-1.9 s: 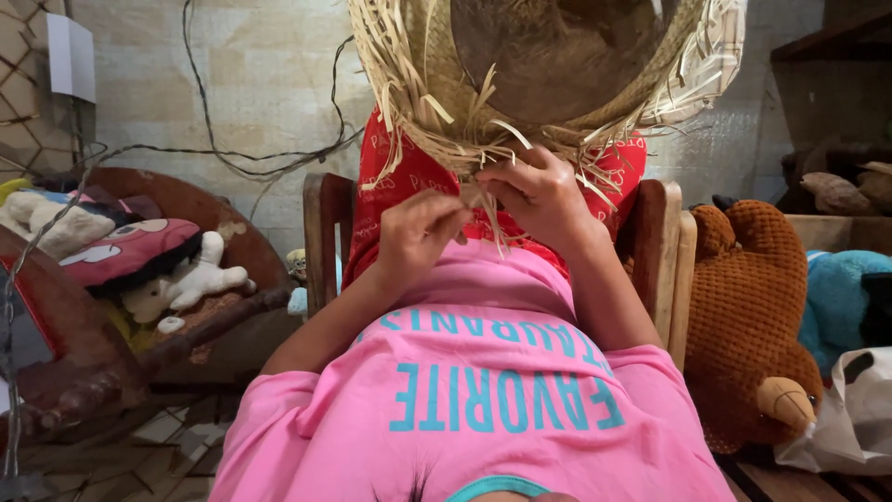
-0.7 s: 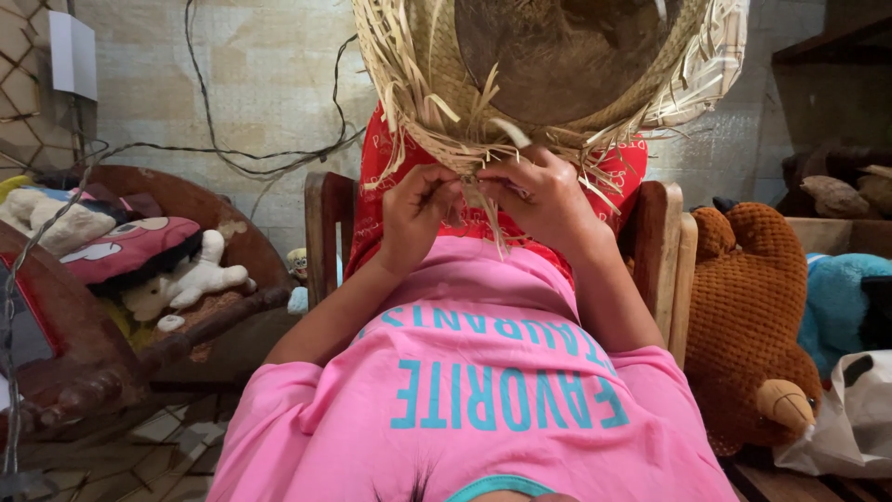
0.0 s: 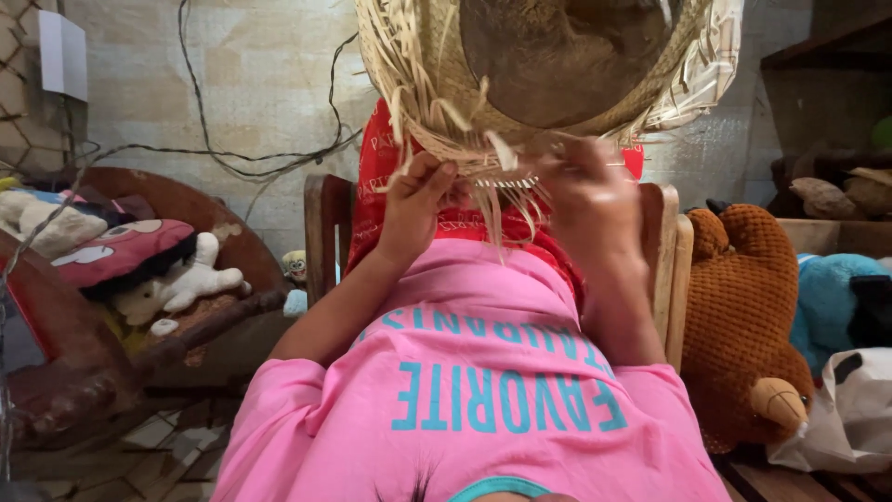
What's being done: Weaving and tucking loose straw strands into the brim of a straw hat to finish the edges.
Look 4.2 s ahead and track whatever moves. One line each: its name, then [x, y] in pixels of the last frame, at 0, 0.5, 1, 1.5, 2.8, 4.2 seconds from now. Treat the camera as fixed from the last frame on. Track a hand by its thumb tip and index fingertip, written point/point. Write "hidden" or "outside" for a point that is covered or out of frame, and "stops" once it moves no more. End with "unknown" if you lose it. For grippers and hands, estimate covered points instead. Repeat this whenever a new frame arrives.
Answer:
left hand: [451, 167]/[447, 176] [474, 179]/[464, 175] [503, 191]/[489, 164] [470, 179]/[473, 176] [474, 173]/[475, 175] [460, 195]/[465, 198]
right hand: [553, 165]/[539, 162] [649, 158]/[629, 141] [535, 312]/[529, 298] [509, 180]/[516, 194] [504, 182]/[508, 182] [494, 176]/[501, 174]

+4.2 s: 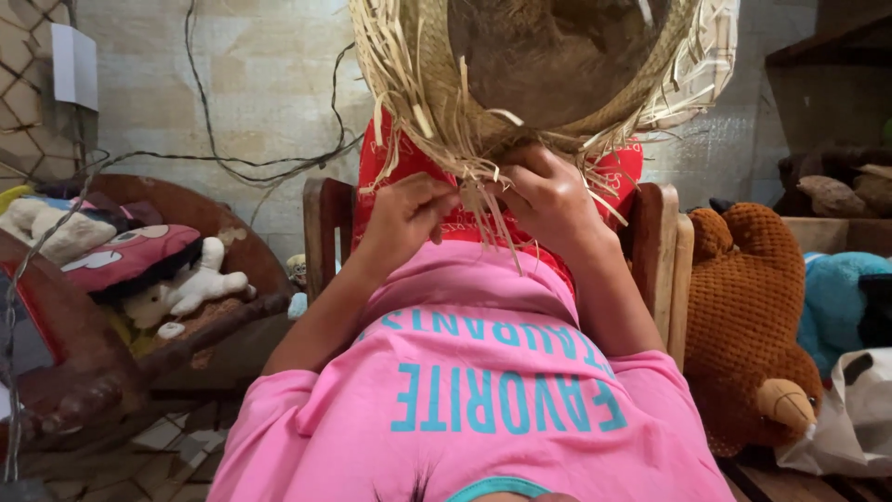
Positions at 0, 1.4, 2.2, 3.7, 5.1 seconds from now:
left hand: [454, 198]/[459, 201] [464, 178]/[464, 185] [450, 164]/[447, 167] [465, 176]/[462, 165] [477, 203]/[461, 194]
right hand: [489, 179]/[496, 177] [487, 184]/[495, 189] [588, 156]/[557, 144] [494, 183]/[493, 188] [490, 184]/[482, 182]

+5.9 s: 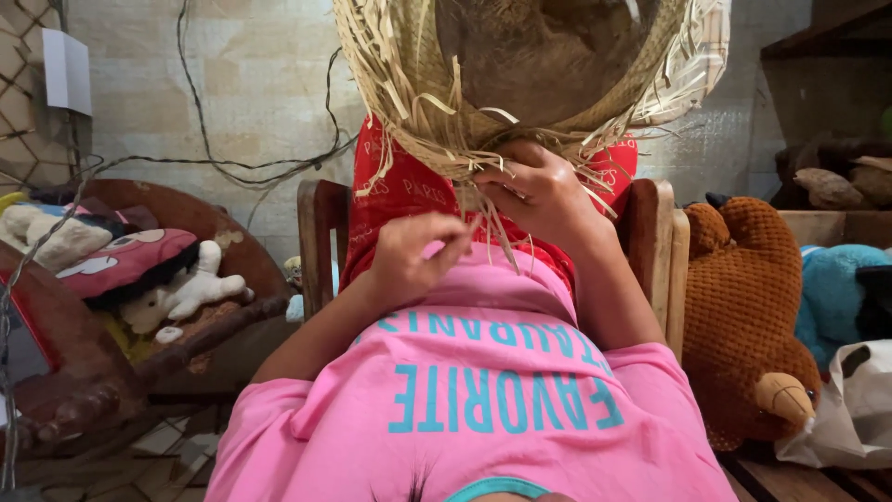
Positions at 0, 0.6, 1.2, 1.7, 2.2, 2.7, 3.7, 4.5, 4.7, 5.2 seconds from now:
woven straw hat: [530, 72] [531, 70] [533, 68] [534, 70] [535, 68] [532, 66] [530, 71] [543, 25] [544, 54] [539, 56]
small shiny dark weight: hidden hidden hidden hidden hidden [619, 13] [619, 13] [591, 37] [576, 41] [566, 3]
left hand: [472, 240]/[470, 235] [453, 200]/[457, 194] [451, 196]/[456, 189] [457, 196]/[457, 189] [469, 197]/[468, 187] [458, 171]/[455, 178] [471, 176]/[457, 170] [418, 135]/[419, 149] [408, 138]/[408, 129] [412, 162]/[405, 139]
right hand: [482, 183]/[477, 179] [484, 186]/[479, 182] [484, 185]/[479, 181] [484, 187]/[476, 181] [479, 189]/[473, 178] [495, 189]/[480, 186] [630, 147]/[619, 134] [555, 37]/[608, 7] [542, 43]/[589, 11] [418, 260]/[419, 258]

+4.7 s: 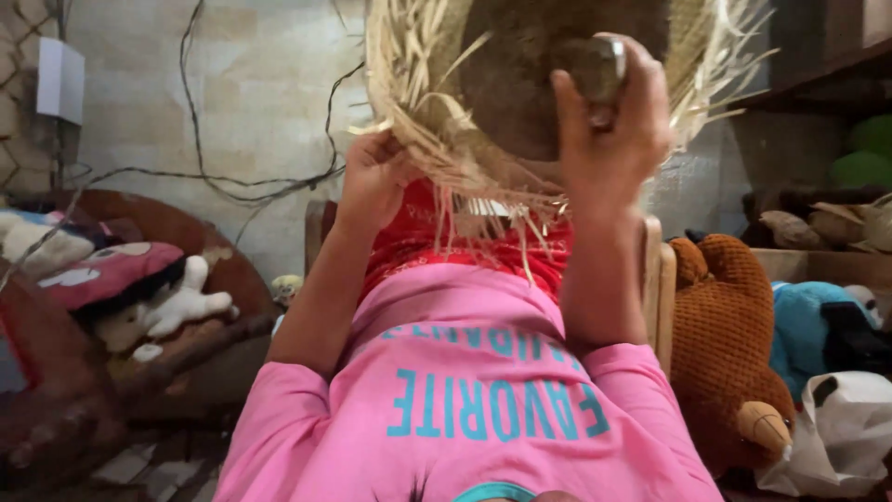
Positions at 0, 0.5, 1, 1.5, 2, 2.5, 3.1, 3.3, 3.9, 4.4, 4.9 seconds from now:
small shiny dark weight: [594, 70] [597, 37] stops
left hand: [424, 152]/[424, 144] [423, 176]/[417, 154] [434, 170]/[424, 159] [435, 172]/[420, 157] [441, 180]/[426, 161] [448, 178]/[433, 169] [381, 159]/[424, 175] [438, 170]/[431, 175] [433, 168]/[431, 177] [439, 167]/[434, 174] [440, 176]/[442, 175]
right hand: [563, 70]/[608, 44] [436, 267]/[435, 266] [456, 203]/[446, 156] [466, 206]/[457, 198] [465, 196]/[456, 190] [456, 220]/[452, 213] [470, 192]/[465, 192] [467, 183]/[463, 187] [462, 176]/[452, 181] [453, 174]/[446, 183] [467, 181]/[469, 193]

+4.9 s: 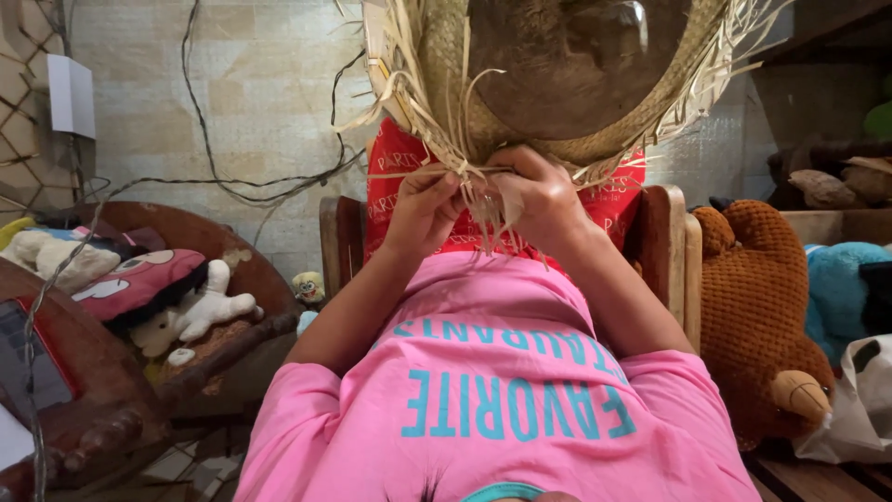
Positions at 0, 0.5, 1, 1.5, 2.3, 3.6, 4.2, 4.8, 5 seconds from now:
left hand: [459, 175]/[461, 174] [434, 181]/[432, 169] [457, 239]/[463, 236] [452, 184]/[447, 180] [453, 179]/[451, 177] [445, 160]/[444, 161] [469, 167]/[452, 166] [444, 171]/[439, 164] [448, 173]/[443, 166]
right hand: [487, 180]/[490, 191] [487, 184]/[478, 181] [487, 181]/[483, 178] [482, 182]/[477, 183] [486, 182]/[478, 185] [526, 191]/[504, 183] [621, 190]/[607, 181] [487, 187]/[490, 190] [485, 184]/[486, 190]

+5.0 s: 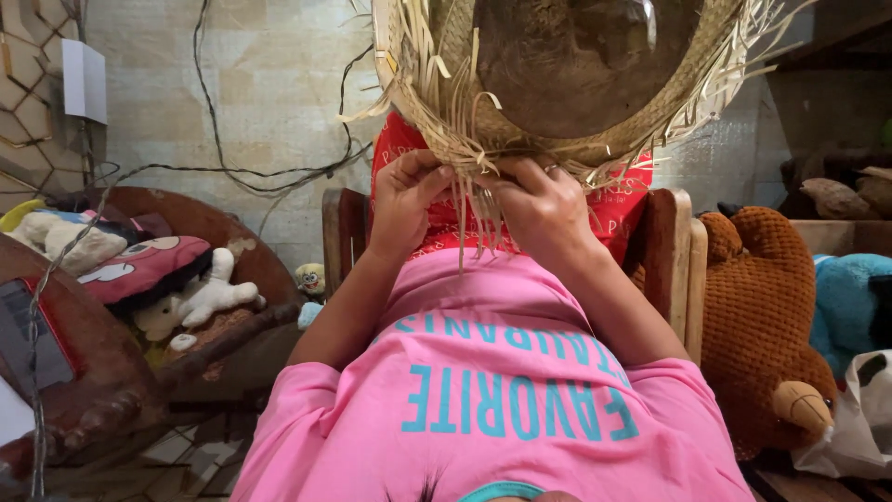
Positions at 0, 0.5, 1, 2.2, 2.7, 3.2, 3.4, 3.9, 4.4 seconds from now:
left hand: [451, 169]/[447, 162] [456, 171]/[449, 159] [455, 178]/[452, 167] [474, 200]/[471, 189] [467, 185]/[467, 180] [463, 184]/[456, 177] [464, 181]/[457, 172] [462, 171]/[458, 158] [458, 169]/[433, 152]
right hand: [488, 181]/[489, 188] [480, 179]/[469, 177] [496, 175]/[481, 176] [488, 176]/[480, 179] [484, 175]/[478, 178] [483, 177]/[477, 180] stops

